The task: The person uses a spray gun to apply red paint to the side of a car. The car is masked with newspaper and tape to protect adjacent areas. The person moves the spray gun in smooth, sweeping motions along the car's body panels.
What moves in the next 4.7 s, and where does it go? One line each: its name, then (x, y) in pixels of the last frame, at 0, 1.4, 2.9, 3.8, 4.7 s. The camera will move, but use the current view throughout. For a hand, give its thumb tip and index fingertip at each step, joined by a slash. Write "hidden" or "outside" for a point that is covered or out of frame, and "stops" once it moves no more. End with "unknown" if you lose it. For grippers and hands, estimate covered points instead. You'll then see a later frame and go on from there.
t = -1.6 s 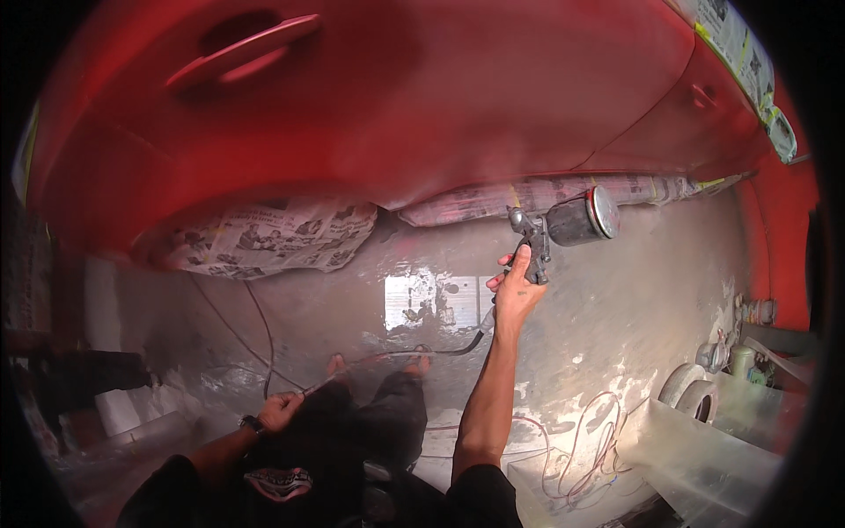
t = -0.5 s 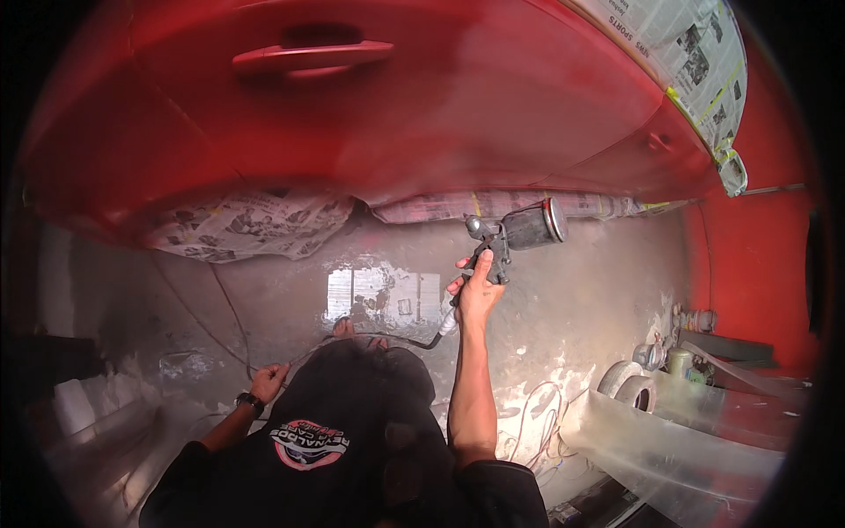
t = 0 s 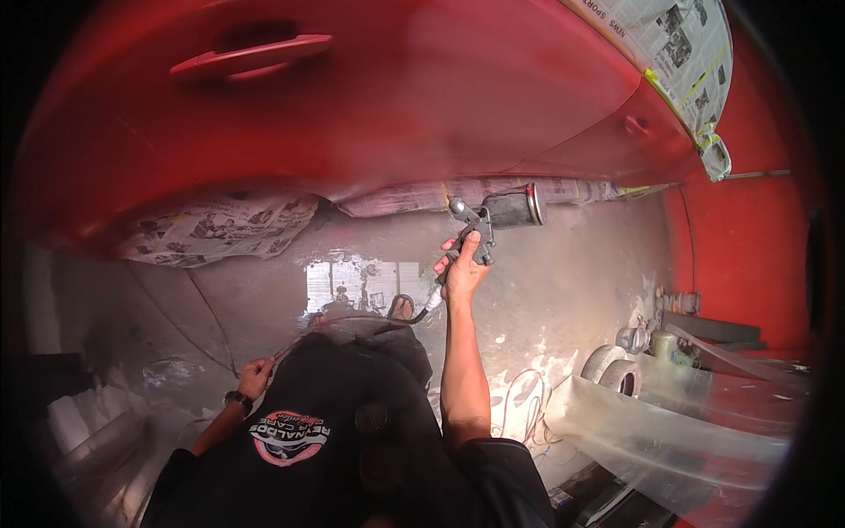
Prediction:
metal spray gun with paint cup: (483, 220) (482, 217) (509, 200) (576, 207) (589, 198)
air hose: (354, 317) (415, 317) (416, 309) (458, 301) (470, 296)
left hand: (271, 358)/(268, 376) (321, 362)/(324, 382) (328, 348)/(326, 367) (343, 331)/(341, 351) (344, 331)/(343, 350)
right hand: (475, 231)/(460, 237) (477, 235)/(470, 238) (505, 218)/(491, 224) (566, 219)/(554, 224) (585, 206)/(570, 211)

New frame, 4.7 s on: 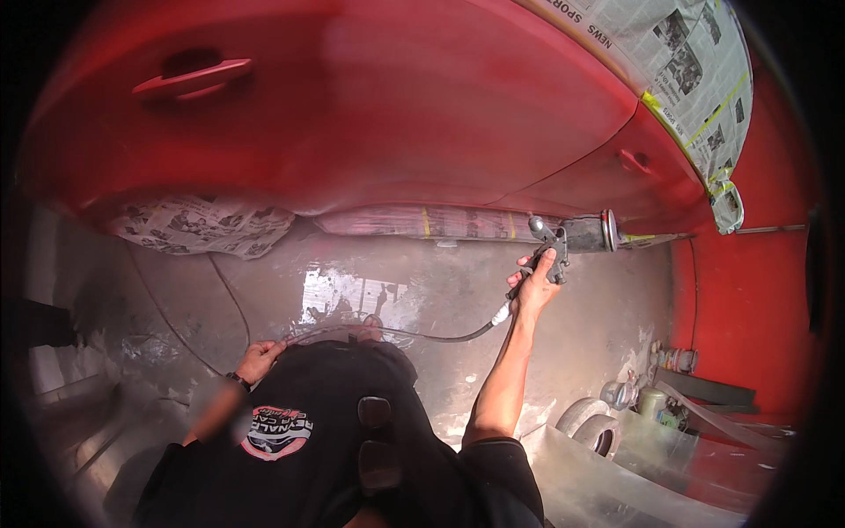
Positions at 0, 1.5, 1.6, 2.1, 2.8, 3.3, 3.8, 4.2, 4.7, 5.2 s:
metal spray gun with paint cup: (560, 240) (618, 244) (622, 248) (478, 205) (624, 225) (600, 230) (442, 182) (446, 181) (643, 225) (630, 213)
air hose: (403, 333) (431, 326) (430, 327) (351, 325) (454, 323) (410, 326) (342, 321) (362, 313) (460, 332) (425, 330)
left hand: (283, 343)/(280, 360) (297, 336)/(291, 354) (297, 336)/(291, 354) (272, 343)/(267, 361) (310, 338)/(298, 357) (300, 336)/(296, 351) (279, 345)/(278, 362) (296, 347)/(293, 365) (319, 337)/(313, 355) (311, 338)/(304, 355)
right hand: (552, 250)/(536, 254) (610, 245)/(588, 251) (612, 246)/(590, 251) (457, 230)/(451, 232) (622, 231)/(601, 237) (593, 247)/(573, 253) (419, 225)/(422, 217) (443, 226)/(434, 216) (641, 236)/(619, 240) (628, 230)/(601, 235)

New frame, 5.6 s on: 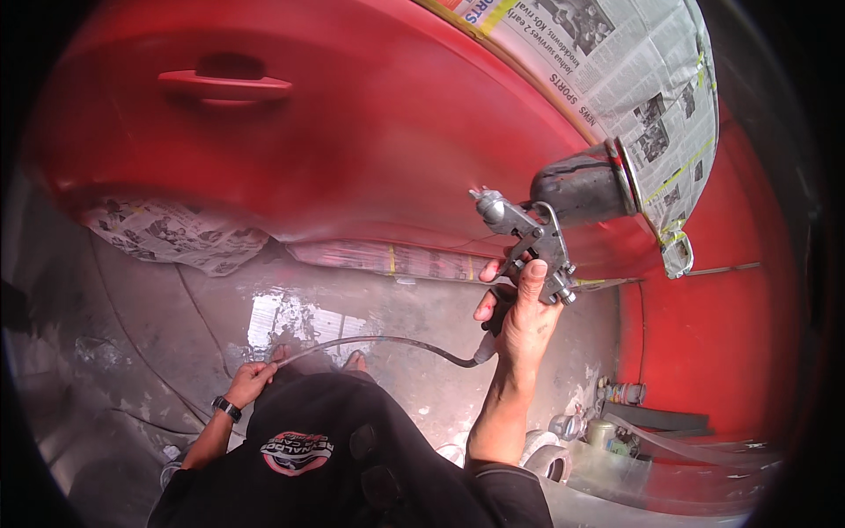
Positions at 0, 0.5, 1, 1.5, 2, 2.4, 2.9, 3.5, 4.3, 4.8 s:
metal spray gun with paint cup: (544, 227) (627, 263) (603, 230) (581, 181) (650, 262) (624, 182) (628, 172) (667, 216) (662, 164) (670, 237)
air hose: (393, 339) (462, 358) (417, 354) (406, 342) (470, 363) (440, 353) (459, 352) (491, 374) (505, 354) (505, 354)
left hand: (275, 366)/(269, 383) (312, 362)/(302, 375) (293, 362)/(285, 375) (286, 364)/(278, 380) (314, 358)/(305, 369) (297, 359)/(289, 370) (299, 361)/(290, 374) (316, 365)/(305, 379) (316, 358)/(309, 371) (318, 356)/(308, 371)
right hand: (546, 258)/(512, 251) (625, 267)/(606, 272) (605, 249)/(576, 259) (588, 206)/(549, 214) (648, 259)/(630, 267) (626, 199)/(594, 217) (640, 183)/(611, 202) (670, 223)/(648, 237) (670, 173)/(651, 191) (670, 231)/(654, 238)

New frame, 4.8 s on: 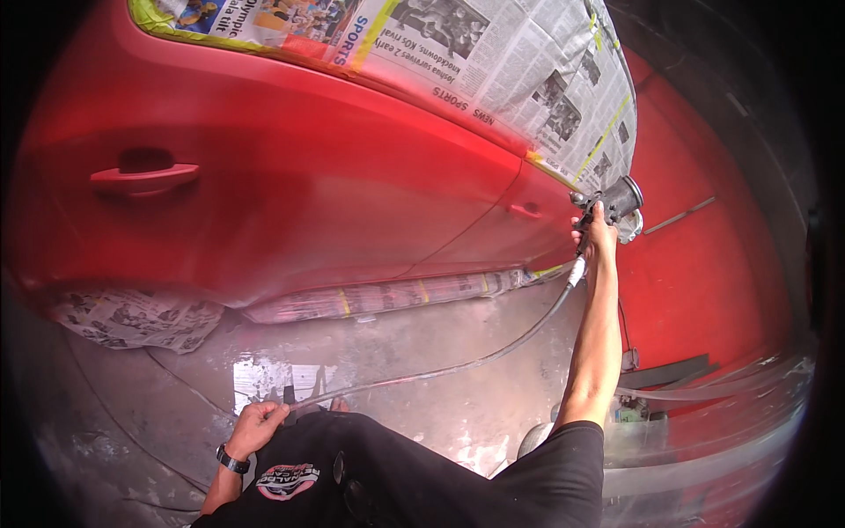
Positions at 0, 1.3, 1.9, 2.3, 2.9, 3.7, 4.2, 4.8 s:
metal spray gun with paint cup: (601, 206) (518, 268) (401, 281) (440, 350) (566, 355) (498, 324) (461, 319) (451, 327)
air hose: (456, 367) (367, 399) (321, 399) (347, 433) (535, 412) (432, 398) (426, 384) (411, 395)
left hand: (286, 408)/(282, 424) (266, 415)/(265, 425) (252, 430)/(251, 444) (298, 455)/(286, 471) (528, 409)/(515, 422) (355, 428)/(353, 446) (375, 427)/(372, 445) (374, 444)/(359, 441)
right hand: (599, 200)/(586, 212) (508, 286)/(493, 293) (378, 318)/(381, 306) (442, 378)/(427, 378) (562, 372)/(550, 369) (504, 334)/(482, 335) (461, 325)/(448, 330) (453, 334)/(437, 333)

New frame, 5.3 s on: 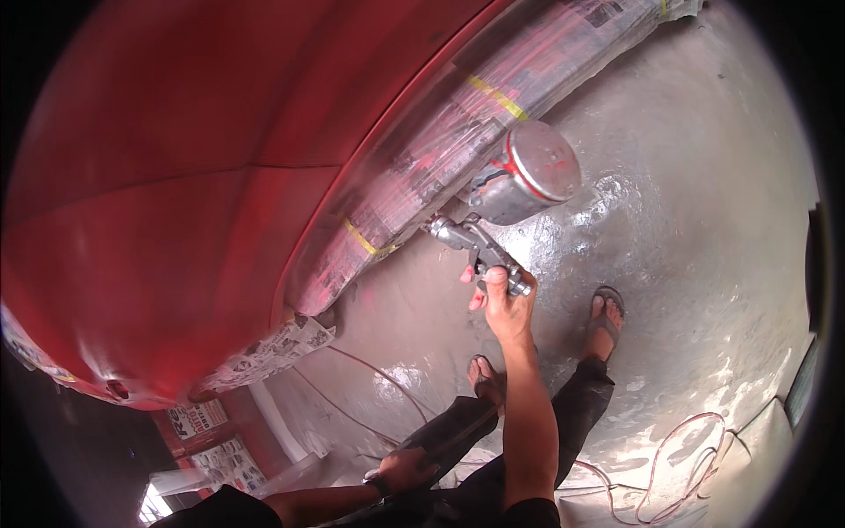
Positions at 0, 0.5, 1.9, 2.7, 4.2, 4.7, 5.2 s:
metal spray gun with paint cup: (486, 227) (629, 154) (533, 204) (640, 127) (521, 264) (673, 174) hidden
air hose: (465, 433) (473, 424) (465, 425) (487, 424) (438, 435) (435, 443) (493, 447)
left hand: (438, 468)/(422, 464) (438, 466)/(423, 462) (435, 465)/(418, 461) (439, 456)/(419, 450) (405, 473)/(406, 476) (398, 476)/(404, 479) (412, 482)/(422, 484)
right hand: (490, 264)/(475, 263) (637, 194)/(592, 180) (537, 249)/(504, 242) (640, 155)/(603, 151) (508, 320)/(498, 313) (680, 350)/(595, 246) unknown

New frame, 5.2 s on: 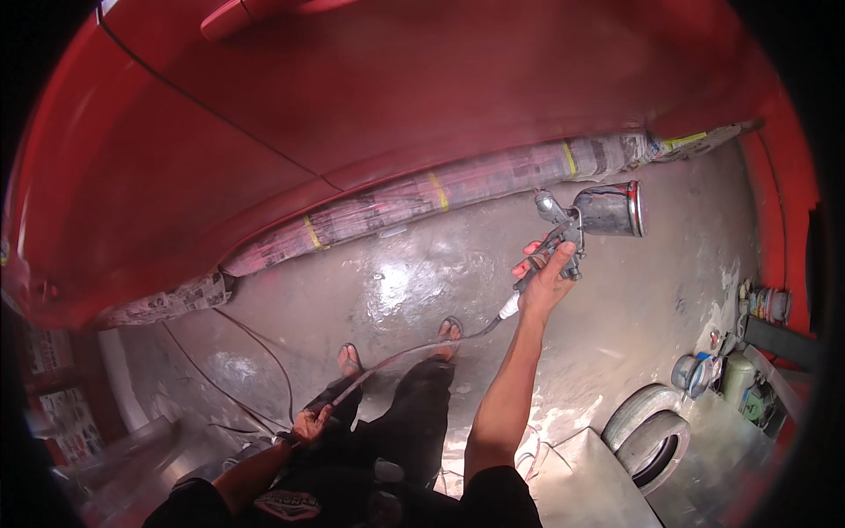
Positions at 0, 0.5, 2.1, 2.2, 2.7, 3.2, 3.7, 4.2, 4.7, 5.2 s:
metal spray gun with paint cup: (574, 222) (494, 236) (647, 188) (657, 185) (684, 197) (422, 241) (698, 215) (460, 214) (660, 199) (642, 207)
air hose: (416, 348) (383, 355) (479, 347) (487, 344) (491, 351) (377, 376) (479, 364) (401, 358) (465, 364) (445, 361)
left hand: (328, 408)/(329, 415) (320, 401)/(322, 405) (343, 401)/(341, 411) (349, 400)/(346, 410) (355, 391)/(353, 409) (330, 392)/(332, 402) (362, 384)/(367, 394) (352, 382)/(358, 393) (363, 378)/(366, 389) (361, 372)/(363, 388)
right hand: (572, 242)/(548, 239) (474, 266)/(472, 263) (642, 206)/(617, 214) (653, 201)/(628, 209) (670, 210)/(649, 215) (410, 291)/(423, 281) (685, 226)/(658, 236) (439, 272)/(453, 265) (645, 232)/(620, 239) (624, 258)/(596, 256)

